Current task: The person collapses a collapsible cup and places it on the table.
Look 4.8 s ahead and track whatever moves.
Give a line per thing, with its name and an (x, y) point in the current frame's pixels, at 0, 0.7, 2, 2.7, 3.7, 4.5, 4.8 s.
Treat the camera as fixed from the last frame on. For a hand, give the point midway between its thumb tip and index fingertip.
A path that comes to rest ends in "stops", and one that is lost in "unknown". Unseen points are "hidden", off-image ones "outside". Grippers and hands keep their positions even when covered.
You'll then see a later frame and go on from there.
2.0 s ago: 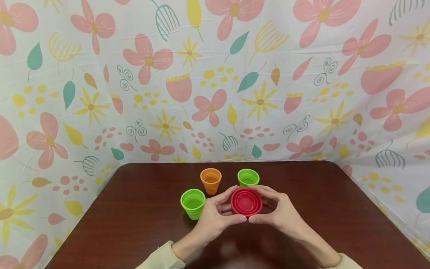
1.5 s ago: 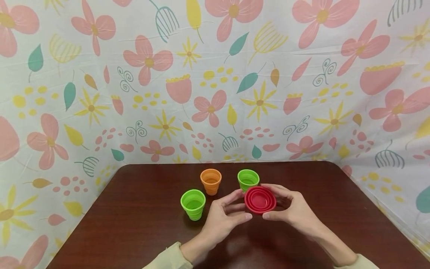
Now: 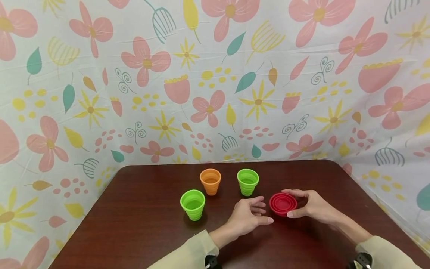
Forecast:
left hand: (276, 208) (276, 207) (281, 206) (267, 211) (251, 221) (215, 208) (201, 203)
right hand: (291, 201) (291, 203) (291, 202) (269, 211) (250, 216) (227, 211) (217, 208)

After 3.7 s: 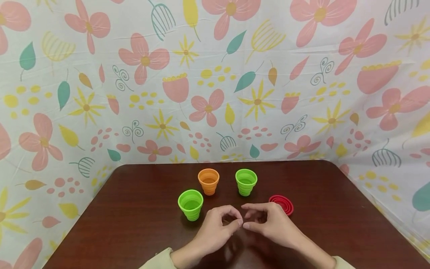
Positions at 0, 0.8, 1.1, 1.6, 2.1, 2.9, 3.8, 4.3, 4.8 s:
green collapsible cup: (191, 204) (191, 204) (191, 204) (191, 203) (192, 204) (195, 205) (198, 207) (205, 208) (212, 210)
left hand: (250, 221) (213, 208) (199, 203) (194, 201) (196, 201) (198, 203) (200, 203) (207, 204) (215, 205)
right hand: (249, 217) (226, 212) (216, 208) (207, 203) (205, 202) (206, 202) (209, 203) (215, 205) (224, 206)

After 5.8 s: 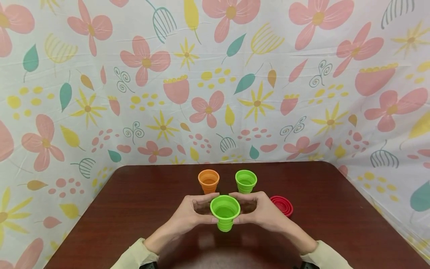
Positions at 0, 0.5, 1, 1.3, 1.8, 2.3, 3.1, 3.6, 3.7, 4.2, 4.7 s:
left hand: (227, 207) (228, 206) (228, 204) (229, 206) (230, 208) (230, 207) (227, 205) (227, 202) (228, 201) (230, 197) (231, 197)

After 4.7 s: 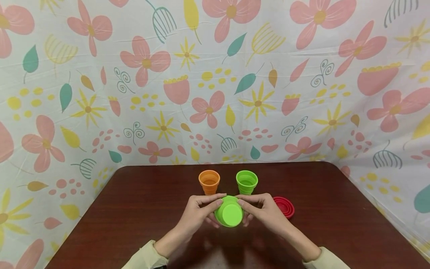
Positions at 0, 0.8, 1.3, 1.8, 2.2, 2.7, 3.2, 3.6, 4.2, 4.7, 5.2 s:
green collapsible cup: (229, 211) (231, 215) (230, 215) (229, 213) (228, 213) (229, 210) (232, 208) (230, 207) (227, 207) (227, 206) (229, 203)

